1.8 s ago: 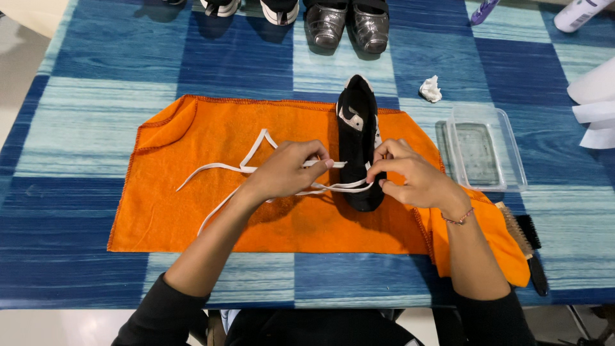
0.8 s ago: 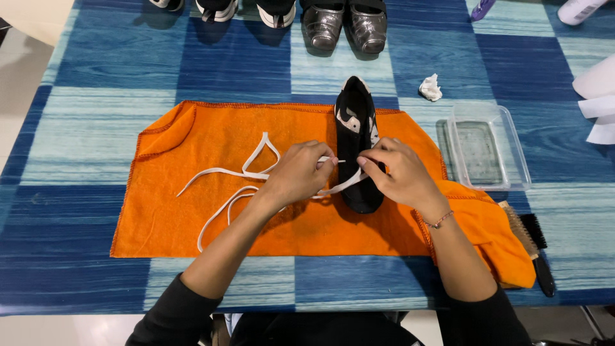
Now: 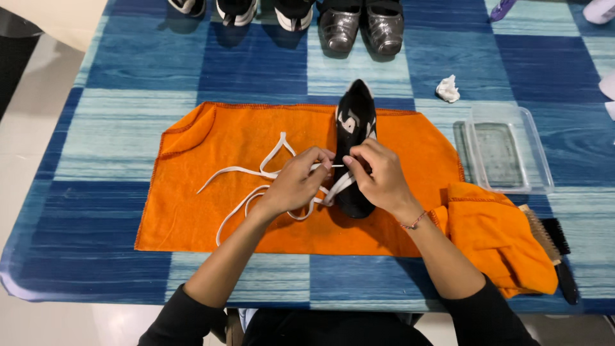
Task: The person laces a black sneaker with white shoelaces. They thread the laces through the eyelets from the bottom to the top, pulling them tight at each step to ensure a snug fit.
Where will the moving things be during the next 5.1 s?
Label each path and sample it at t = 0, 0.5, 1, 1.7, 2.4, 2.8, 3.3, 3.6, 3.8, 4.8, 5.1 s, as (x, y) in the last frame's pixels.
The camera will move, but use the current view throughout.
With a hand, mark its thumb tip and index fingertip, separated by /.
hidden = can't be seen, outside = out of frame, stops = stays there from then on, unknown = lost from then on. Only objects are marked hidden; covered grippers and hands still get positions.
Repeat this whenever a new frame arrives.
white shoelace: (323, 191) (323, 194) (322, 193) (327, 193) (333, 198) (336, 192) (337, 191) (337, 191) (337, 189) (345, 177) (344, 177)
left hand: (328, 169)/(329, 170) (329, 165)/(330, 167) (325, 165)/(322, 168) (330, 168)/(326, 167) (348, 184)/(350, 146) (344, 183)/(346, 146) (346, 180)/(348, 147) (345, 181)/(351, 146) (343, 182)/(349, 148) (308, 181)/(304, 167) (340, 184)/(343, 147)
right hand: (346, 157)/(349, 160) (356, 164)/(348, 160) (355, 162)/(344, 155) (354, 164)/(340, 157) (352, 167)/(349, 167) (364, 160)/(365, 161) (362, 166)/(363, 158) (374, 162)/(374, 162) (402, 153)/(403, 152) (501, 155)/(499, 149) (362, 163)/(358, 156)

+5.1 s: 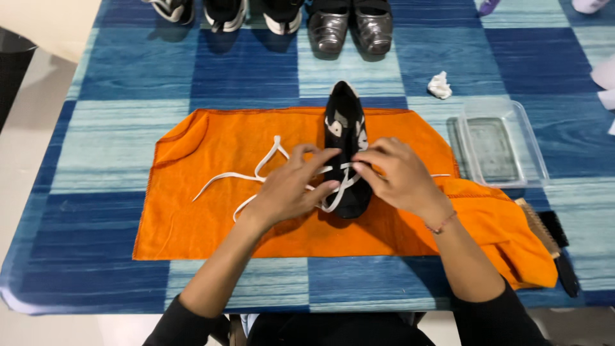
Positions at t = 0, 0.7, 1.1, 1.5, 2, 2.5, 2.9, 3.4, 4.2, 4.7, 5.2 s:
left hand: (336, 188)/(337, 150) (346, 196)/(342, 148) (345, 192)/(342, 148) (340, 184)/(343, 148) (335, 188)/(342, 148) (334, 188)/(341, 147) (334, 188)/(341, 150) (336, 191)/(339, 150) (343, 207)/(339, 154) (301, 176)/(302, 176) (276, 182)/(268, 185)
right hand: (357, 165)/(353, 159) (398, 155)/(399, 155) (456, 158)/(454, 154) (354, 168)/(351, 156) (360, 167)/(363, 164) (467, 146)/(469, 144) (440, 157)/(440, 141) (347, 170)/(349, 168) (431, 150)/(433, 160) (435, 147)/(436, 153) (417, 161)/(418, 160)

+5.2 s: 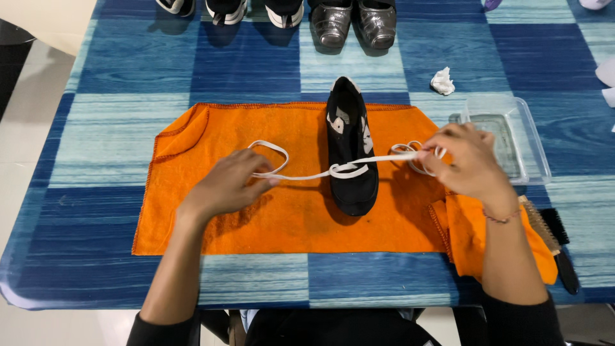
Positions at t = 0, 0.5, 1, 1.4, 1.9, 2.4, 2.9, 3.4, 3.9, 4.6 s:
left hand: (277, 179)/(269, 181) (329, 176)/(328, 170) (315, 174)/(313, 174) (336, 177)/(330, 177) (322, 173)/(321, 173) (311, 176)/(311, 178) (295, 175)/(294, 173) (238, 176)/(243, 175) (194, 141)/(199, 149) (263, 165)/(272, 156)
right hand: (420, 158)/(420, 157) (372, 164)/(377, 160) (415, 144)/(418, 153) (370, 166)/(372, 149) (398, 155)/(397, 166) (418, 153)/(418, 166) (398, 159)/(393, 163) (406, 169)/(401, 161) (456, 133)/(441, 137) (414, 144)/(408, 141)

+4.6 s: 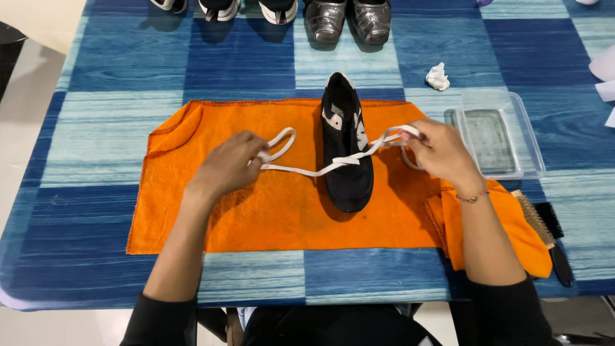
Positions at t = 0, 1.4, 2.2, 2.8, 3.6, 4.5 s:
left hand: (257, 162)/(266, 153) (329, 165)/(325, 165) (335, 166)/(341, 156) (333, 168)/(339, 148) (329, 171)/(337, 168) (334, 180)/(334, 161)
right hand: (409, 139)/(402, 135) (366, 153)/(368, 153) (361, 156)/(353, 147) (358, 165)/(355, 160) (354, 166)/(349, 162) (344, 166)/(347, 164)

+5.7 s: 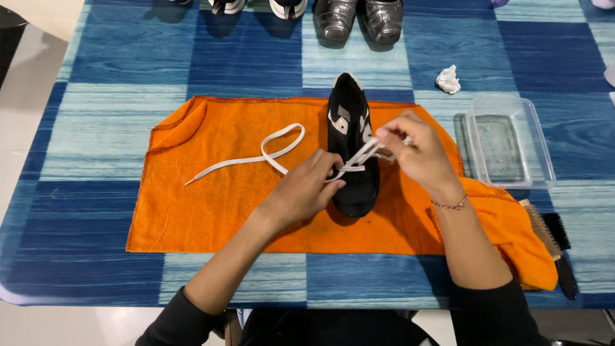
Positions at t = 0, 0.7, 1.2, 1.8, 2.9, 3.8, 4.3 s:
right hand: (378, 136)/(378, 139) (352, 171)/(359, 155) (360, 158)/(361, 135) (373, 153)/(378, 151) (357, 167)/(363, 160) (352, 168)/(356, 151) (367, 162)/(372, 156)

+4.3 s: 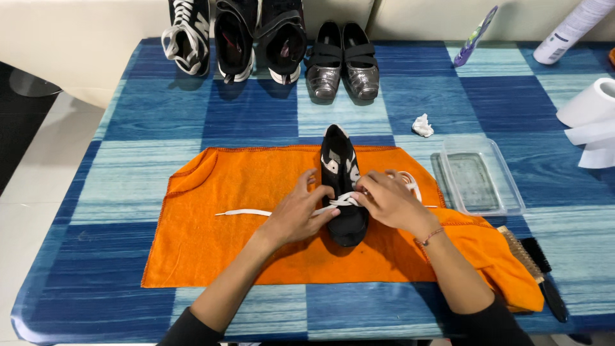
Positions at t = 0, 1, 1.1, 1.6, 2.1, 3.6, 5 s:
white shoelace: (344, 200) (342, 192) (340, 193) (341, 192) (337, 193) (366, 185) (352, 187)
black sneaker with white logo: (343, 185) (337, 178) stops
left hand: (336, 215)/(333, 196) (328, 203)/(329, 191) (328, 207)/(327, 192) (325, 210)/(324, 194) (326, 211)/(326, 193) (327, 219)/(325, 191) (219, 195)/(218, 184)
right hand: (355, 197)/(360, 192) (357, 185)/(362, 183) (351, 186)/(356, 178) (370, 180)/(371, 177) (347, 188)/(350, 187) (380, 168)/(382, 165) (384, 185)/(382, 176)

